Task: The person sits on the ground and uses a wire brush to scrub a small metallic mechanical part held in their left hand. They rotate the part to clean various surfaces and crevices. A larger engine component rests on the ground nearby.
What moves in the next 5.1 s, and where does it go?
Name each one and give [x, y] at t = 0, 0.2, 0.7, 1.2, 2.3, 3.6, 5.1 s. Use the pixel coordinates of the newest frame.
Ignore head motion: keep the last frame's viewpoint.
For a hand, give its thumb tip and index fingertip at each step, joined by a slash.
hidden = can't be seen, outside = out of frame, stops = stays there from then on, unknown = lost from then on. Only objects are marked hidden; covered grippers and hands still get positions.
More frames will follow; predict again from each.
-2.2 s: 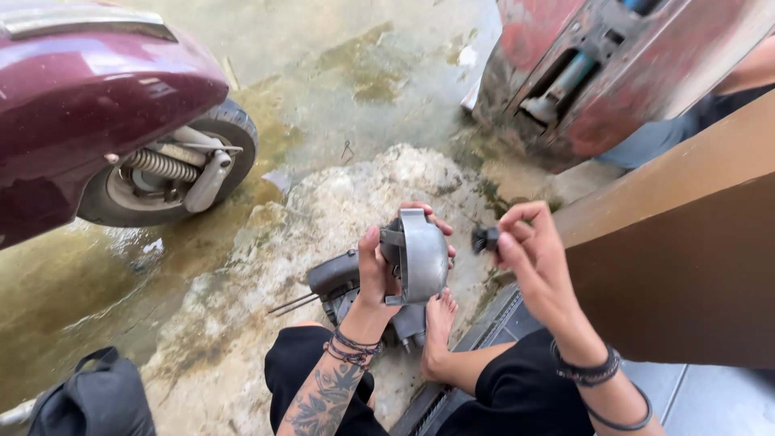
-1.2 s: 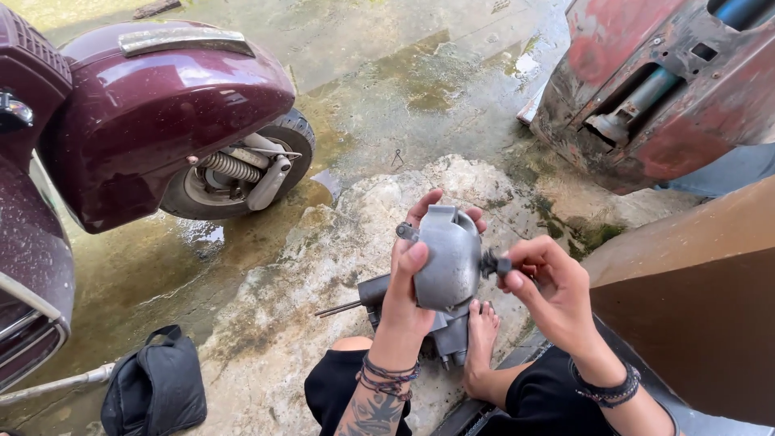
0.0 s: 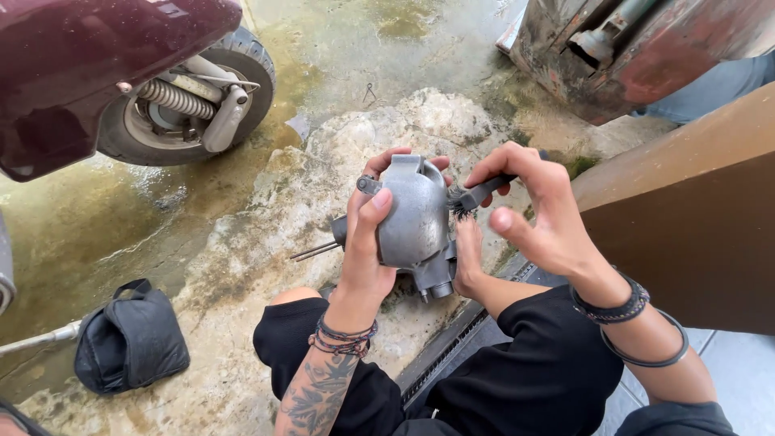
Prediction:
small grey metal gear selector housing: [409, 212] [421, 204] [442, 224] [428, 225] [433, 223] [442, 216] [457, 223]
black wire brush: [492, 185] [496, 178] [527, 209] [519, 220] [527, 191] [532, 206] [593, 197]
left hand: [393, 194]/[411, 158] [397, 178]/[417, 146] [436, 213]/[461, 169] [426, 214]/[440, 174] [432, 210]/[444, 172] [436, 205]/[451, 168] [458, 215]/[481, 182]
right hand: [495, 210]/[471, 191] [465, 224]/[466, 185] [472, 295]/[494, 234] [453, 307]/[482, 247] [467, 276]/[495, 216] [458, 307]/[484, 238] [591, 193]/[569, 179]

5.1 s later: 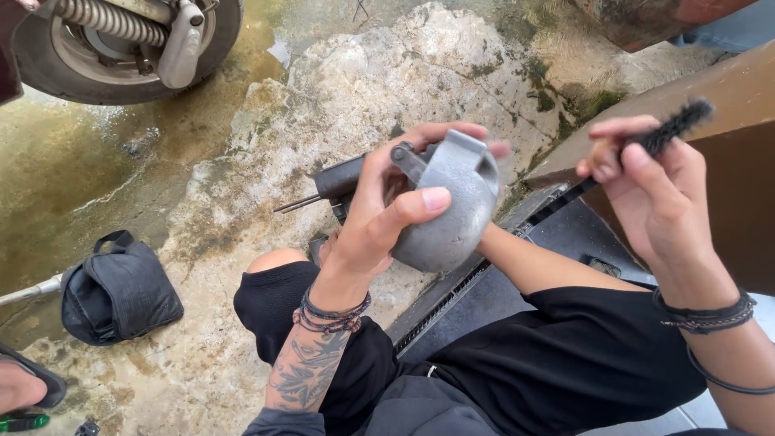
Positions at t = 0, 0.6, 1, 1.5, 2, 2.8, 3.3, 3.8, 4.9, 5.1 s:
small grey metal gear selector housing: [448, 202] [457, 221] [401, 184] [366, 184] [382, 189] [400, 183] [392, 156] [400, 194] [408, 190] [397, 176]
black wire brush: [630, 155] [570, 148] [474, 150] [447, 145] [469, 157] [539, 140] [535, 151] [509, 170] [515, 168] [527, 144]
left hand: [448, 195]/[485, 142] [437, 184]/[500, 158] [368, 151]/[416, 118] [328, 158]/[391, 108] [350, 158]/[412, 115] [364, 146]/[423, 102] [362, 116]/[405, 87] [384, 164]/[425, 122] [369, 157]/[414, 108] [354, 165]/[382, 109]
right hand: [629, 151]/[600, 129] [603, 149]/[554, 125] [512, 201]/[528, 161] [437, 220]/[450, 196] [554, 154]/[555, 153] [533, 153]/[483, 102] [568, 154]/[504, 113] [442, 259]/[470, 185] [461, 259]/[473, 181] [456, 236]/[480, 164]

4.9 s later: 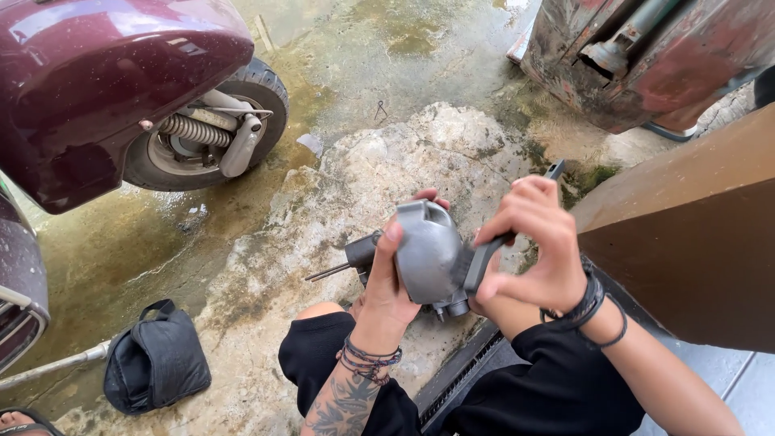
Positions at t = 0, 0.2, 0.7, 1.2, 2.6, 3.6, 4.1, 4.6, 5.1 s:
small grey metal gear selector housing: [427, 252] [419, 241] [419, 233] [434, 246] [454, 267] [466, 280] [464, 276] [420, 250] [399, 224]
black wire brush: [509, 233] [516, 215] [515, 222] [516, 241] [549, 229] [531, 238] [529, 232] [546, 191] [475, 238]
left hand: [398, 227]/[430, 190] [387, 233]/[406, 192] [363, 230]/[401, 181] [388, 221]/[428, 191] [418, 230]/[464, 213] [512, 333]/[480, 202] [517, 316]/[483, 201] [359, 221]/[411, 178] [351, 209]/[385, 182]
right hand: [473, 303]/[479, 243] [468, 285]/[483, 231] [459, 285]/[481, 236] [458, 309]/[482, 254] [480, 317]/[503, 257] [496, 298]/[501, 245] [497, 295]/[502, 239] [523, 199]/[519, 202] [486, 241]/[465, 227]

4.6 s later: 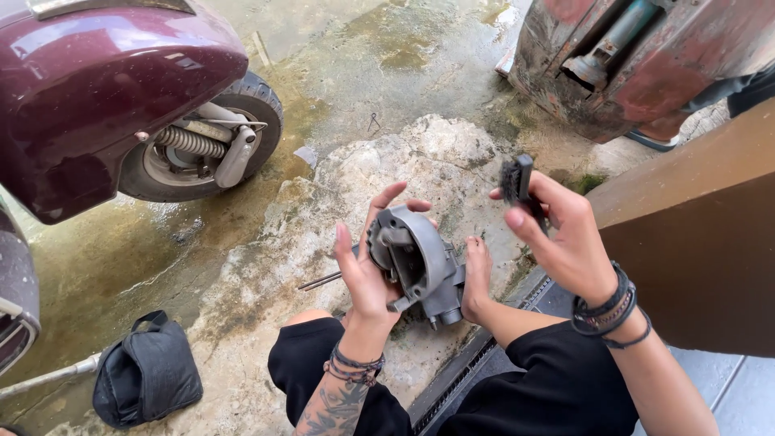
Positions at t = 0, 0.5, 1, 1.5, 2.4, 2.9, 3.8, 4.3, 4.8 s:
small grey metal gear selector housing: [407, 254] [388, 231] [423, 257] [438, 265] [463, 258] [465, 268] [473, 274] [475, 277] [456, 281]
black wire brush: [526, 196] [459, 242] [491, 233] [469, 228] [511, 221] [507, 231] [518, 236] [533, 250] [516, 273]
left hand: [347, 227]/[398, 185] [341, 216]/[374, 190] [369, 225]/[412, 194] [418, 232]/[426, 195] [465, 307]/[441, 202] [463, 299]/[443, 208] [466, 312]/[444, 214] [461, 323]/[446, 214] [444, 311]/[430, 226]
right hand: [503, 203]/[500, 207] [470, 245]/[450, 232] [447, 261]/[448, 231] [432, 250]/[447, 232] [459, 242]/[457, 197] [462, 247]/[459, 203] [466, 258]/[460, 213] [466, 278]/[465, 213] [447, 289]/[454, 224]

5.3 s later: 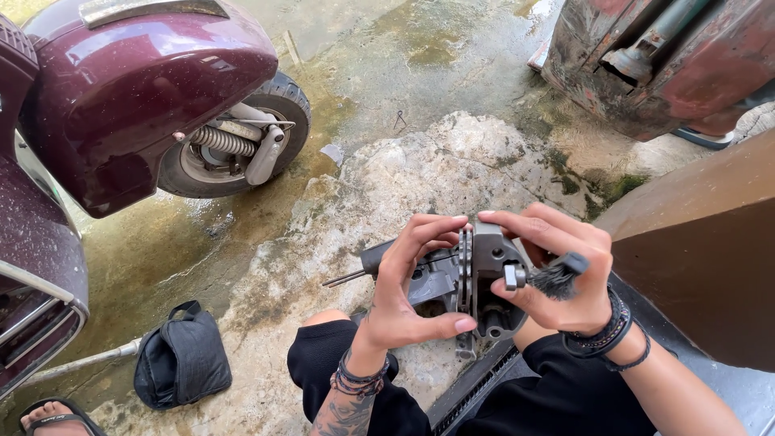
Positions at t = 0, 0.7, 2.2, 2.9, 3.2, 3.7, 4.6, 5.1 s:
small grey metal gear selector housing: [490, 285] [491, 286] [474, 275] [385, 262] [402, 260] [379, 242] [386, 235] [367, 242]
black wire brush: [561, 274] [560, 272] [532, 264] [468, 281] [473, 280] [455, 283] [507, 231] [455, 274]
left hand: [478, 327]/[461, 218] [476, 334]/[459, 224] [444, 310]/[488, 235] [373, 295]/[390, 226] [412, 284]/[403, 219] [361, 258]/[378, 209] [361, 232]/[382, 200] [321, 242]/[365, 211]
right hand: [482, 283]/[482, 217] [486, 282]/[486, 220] [472, 275]/[476, 207] [474, 292]/[470, 275] [452, 286]/[450, 277] [471, 303]/[451, 274] [518, 244]/[514, 235] [485, 297]/[469, 272]

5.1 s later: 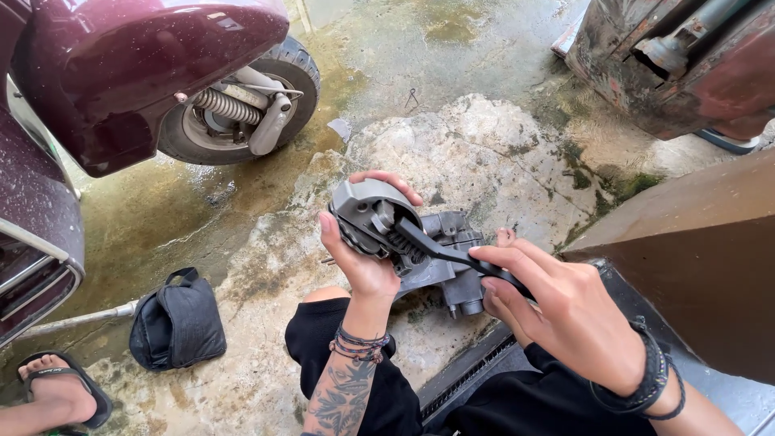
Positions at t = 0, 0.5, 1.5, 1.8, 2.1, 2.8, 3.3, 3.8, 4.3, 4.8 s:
small grey metal gear selector housing: [374, 218] [412, 236] [378, 216] [367, 207] [401, 206] [427, 215] [393, 213] [416, 219] [420, 219] [426, 223]
black wire brush: [463, 258] [481, 271] [461, 265] [491, 241] [472, 254] [472, 264] [463, 263] [474, 260] [486, 262] [490, 268]
left hand: [325, 214]/[374, 185] [402, 261]/[421, 202] [336, 221]/[376, 181] [308, 196]/[376, 173] [388, 211]/[405, 182] [434, 208]/[429, 194] [385, 212]/[401, 189] [414, 214]/[421, 192] [415, 212]/[430, 194] [419, 212]/[437, 197]
right hand: [492, 284]/[478, 257] [477, 286]/[470, 253] [482, 270]/[457, 259] [518, 265]/[496, 235] [489, 277]/[481, 256] [479, 279]/[486, 265] [495, 293]/[501, 279] [487, 278]/[493, 261] [498, 284]/[515, 279] [505, 293]/[530, 301]

